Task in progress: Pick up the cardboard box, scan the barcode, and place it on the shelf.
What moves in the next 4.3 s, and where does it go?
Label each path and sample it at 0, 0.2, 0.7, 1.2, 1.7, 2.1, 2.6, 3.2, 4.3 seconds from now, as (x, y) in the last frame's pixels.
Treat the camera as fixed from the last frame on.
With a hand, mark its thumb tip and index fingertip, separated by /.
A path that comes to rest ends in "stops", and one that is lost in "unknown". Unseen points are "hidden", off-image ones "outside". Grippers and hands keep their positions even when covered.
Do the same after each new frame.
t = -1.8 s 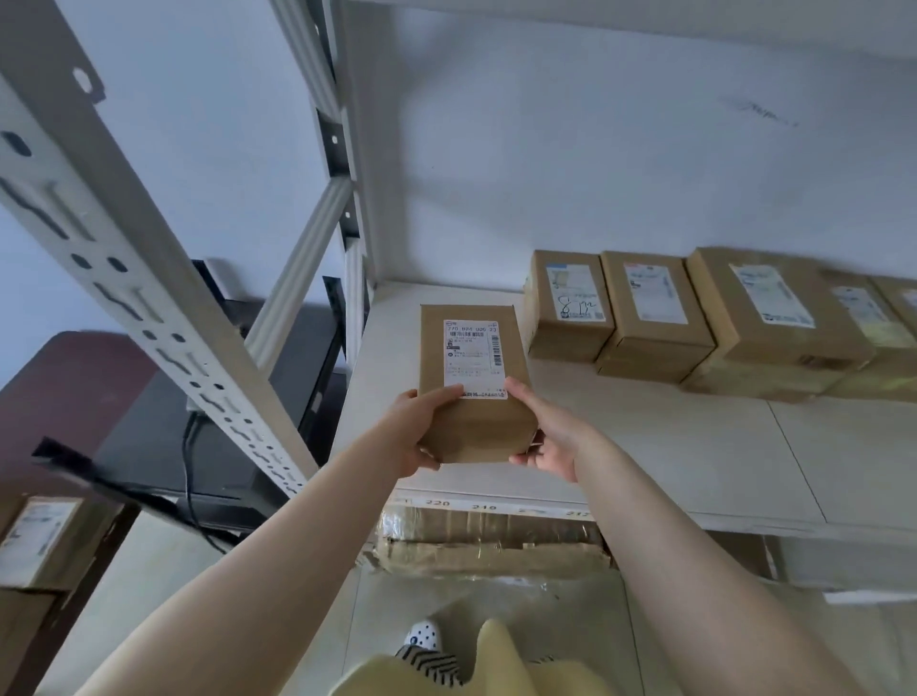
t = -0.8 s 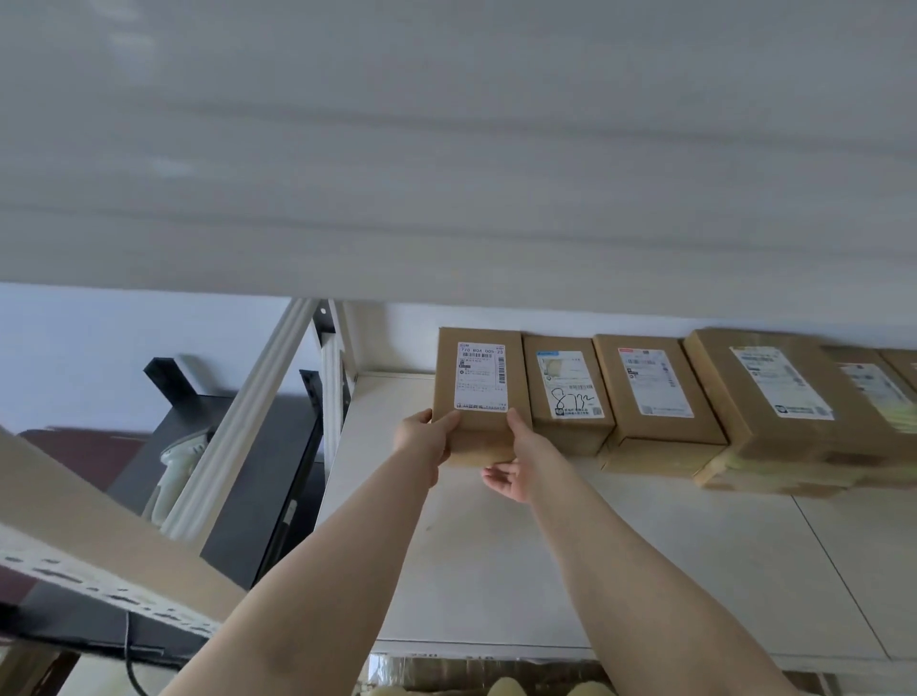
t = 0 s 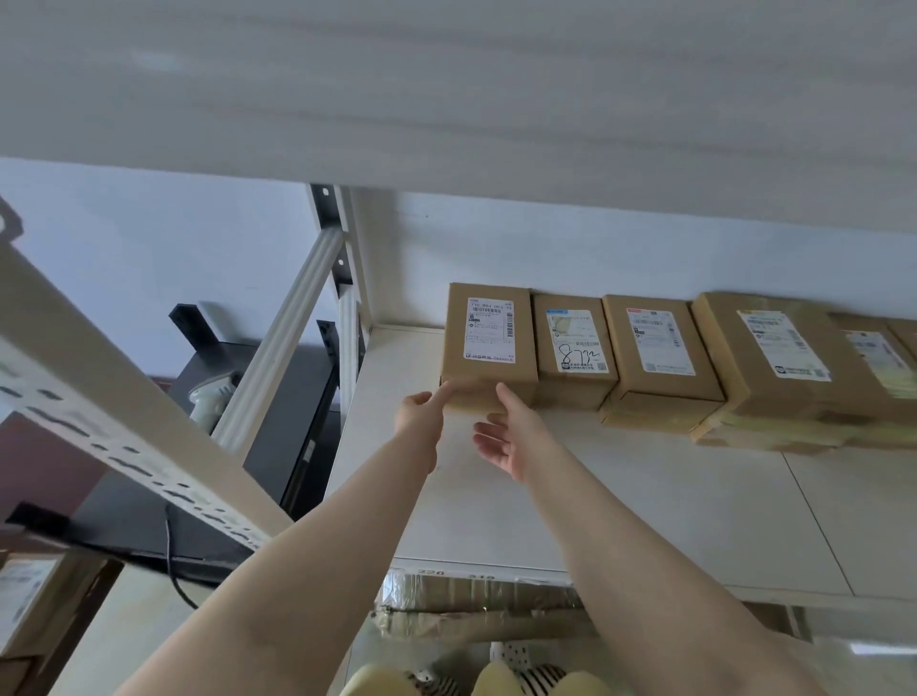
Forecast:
left hand: (450, 381)/(435, 396) (430, 411)/(431, 421) (338, 592)/(346, 599) outside outside outside outside outside outside
right hand: (492, 387)/(480, 420) (475, 407)/(468, 425) (372, 550)/(367, 565) (51, 644)/(49, 667) outside outside outside outside (172, 436)/(221, 421)

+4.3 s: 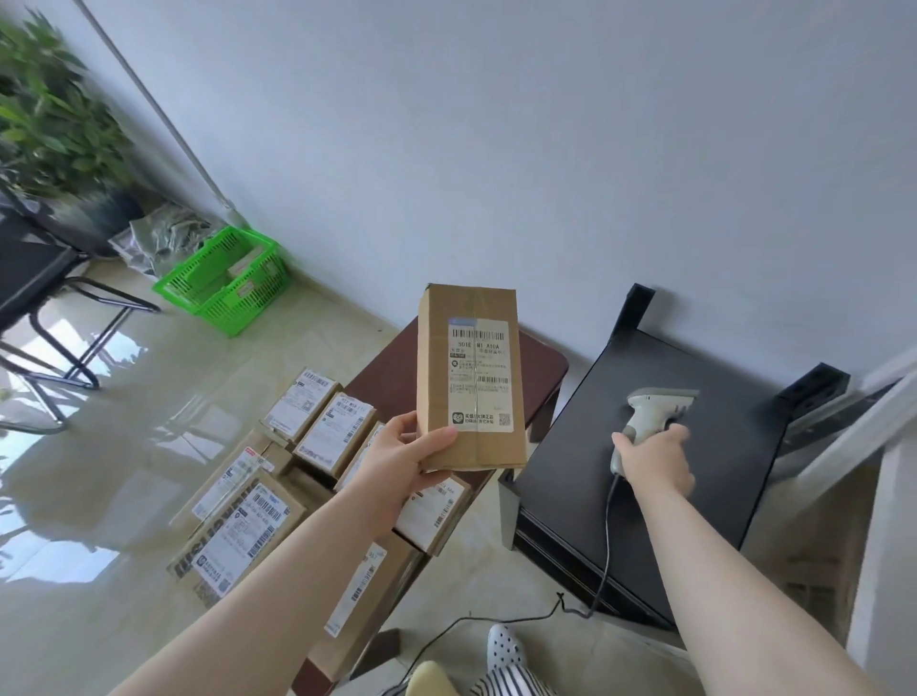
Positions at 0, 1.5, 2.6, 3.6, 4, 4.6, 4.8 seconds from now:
narrow taped cardboard box: (471, 377) (452, 375) (456, 383) (499, 402) (582, 638) outside outside
gray handheld barcode scanner: (649, 420) (518, 386) (655, 425) (643, 437) stops
left hand: (460, 432)/(437, 415) (450, 427)/(425, 415) (448, 435)/(433, 423) (484, 471)/(463, 441) outside/(524, 643) outside outside
right hand: (619, 436)/(668, 440) (517, 368)/(484, 383) (633, 418)/(660, 434) (578, 427)/(564, 436) outside outside outside

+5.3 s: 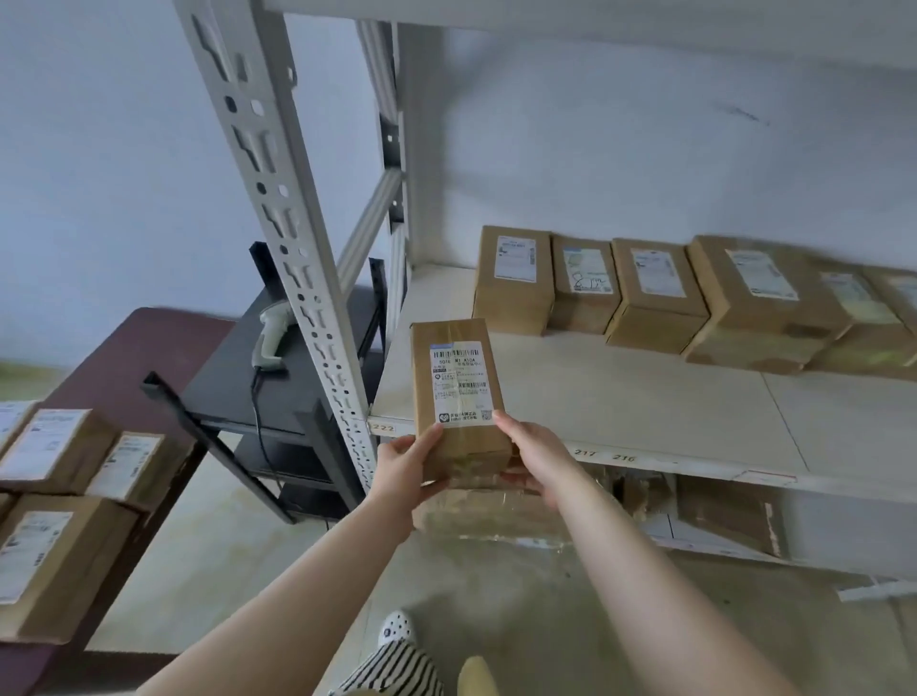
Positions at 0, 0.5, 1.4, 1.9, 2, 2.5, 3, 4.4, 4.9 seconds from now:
narrow taped cardboard box: (460, 395) (435, 310) (445, 274) (445, 274) (444, 271) (447, 277) (447, 277) hidden hidden
left hand: (441, 426)/(423, 441) (414, 330)/(400, 329) (439, 302)/(423, 304) (433, 293)/(420, 314) (431, 291)/(421, 315) (411, 376)/(424, 385) (252, 494)/(268, 500) outside outside
right hand: (492, 409)/(481, 432) (449, 329)/(452, 338) (447, 296)/(444, 319) (452, 293)/(443, 324) (453, 297)/(443, 328) (457, 366)/(447, 381) (339, 455)/(335, 466) outside outside

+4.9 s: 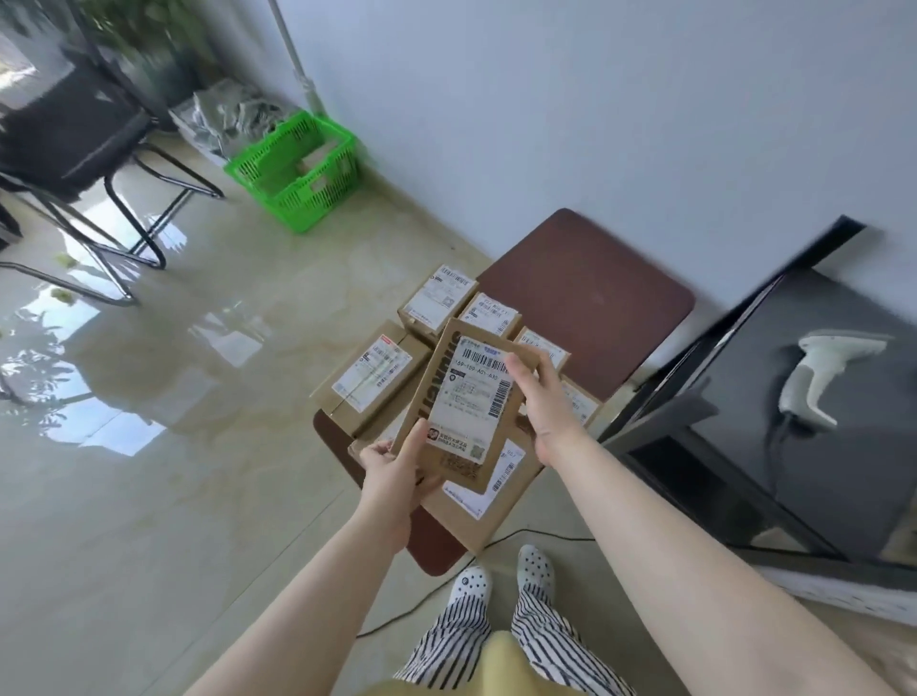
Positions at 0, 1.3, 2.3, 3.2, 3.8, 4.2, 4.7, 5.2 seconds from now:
cardboard box with black lettering: (467, 402) (637, 312) (623, 291) (618, 283) (622, 292) (651, 295) (692, 312) (739, 332)
gray handheld barcode scanner: (822, 370) (834, 365) (816, 276) (753, 268) (807, 284) (849, 379) (827, 391) (836, 391)
left hand: (430, 425)/(405, 438) (665, 338)/(607, 319) (628, 307)/(609, 297) (639, 302)/(589, 287) (641, 313)/(588, 299) (674, 322)/(622, 308) (734, 348)/(666, 324) (773, 385)/(698, 351)
right hand: (503, 355)/(508, 351) (814, 360)/(866, 375) (853, 285)/(819, 294) (775, 241)/(716, 269) (827, 262)/(785, 276) (845, 365)/(852, 386) (808, 380)/(836, 402) (891, 360)/(844, 367)

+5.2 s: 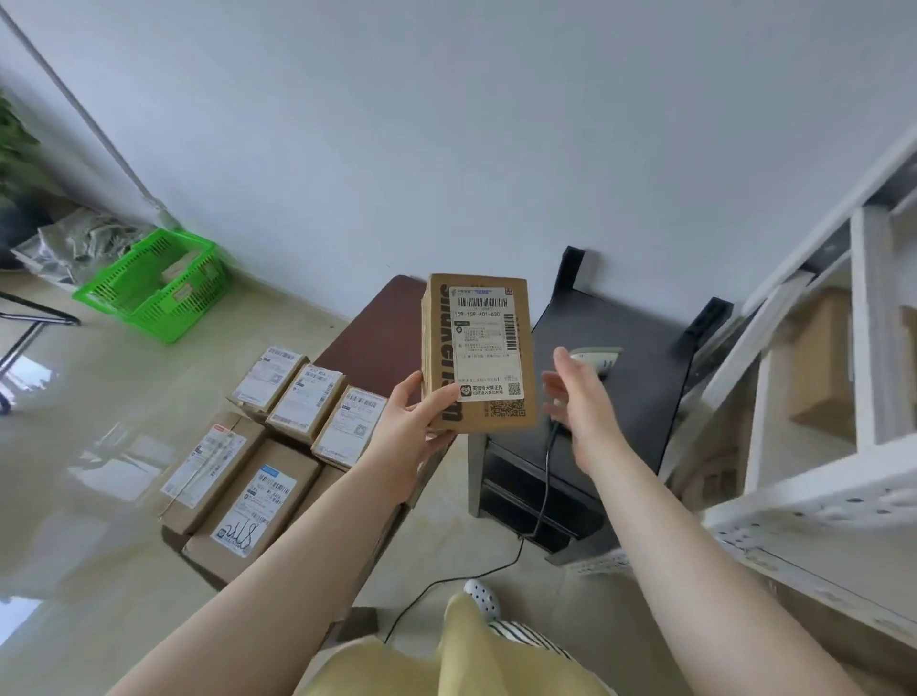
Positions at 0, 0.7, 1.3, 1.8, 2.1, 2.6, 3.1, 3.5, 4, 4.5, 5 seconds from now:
cardboard box with black lettering: (480, 352) (676, 669) outside outside outside outside hidden hidden outside outside outside
left hand: (464, 389)/(437, 374) outside/(609, 658) outside outside outside outside unknown
right hand: (554, 350)/(545, 362) outside outside outside outside outside unknown

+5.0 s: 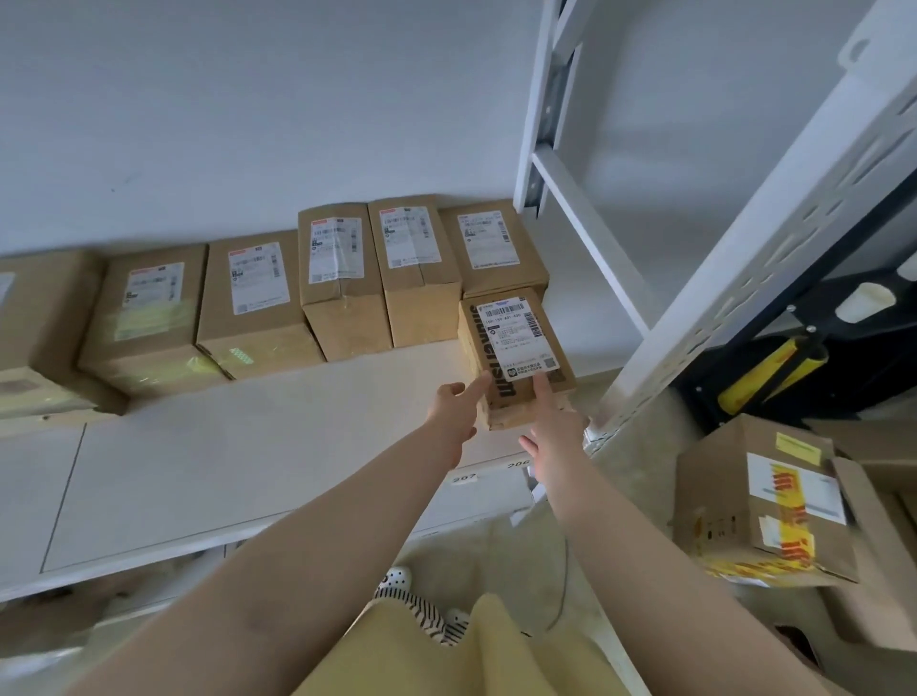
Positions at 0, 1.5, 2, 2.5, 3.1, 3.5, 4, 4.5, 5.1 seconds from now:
left hand: (484, 370)/(467, 389) outside outside outside outside outside outside outside unknown
right hand: (535, 371)/(554, 405) outside outside outside outside outside outside outside outside

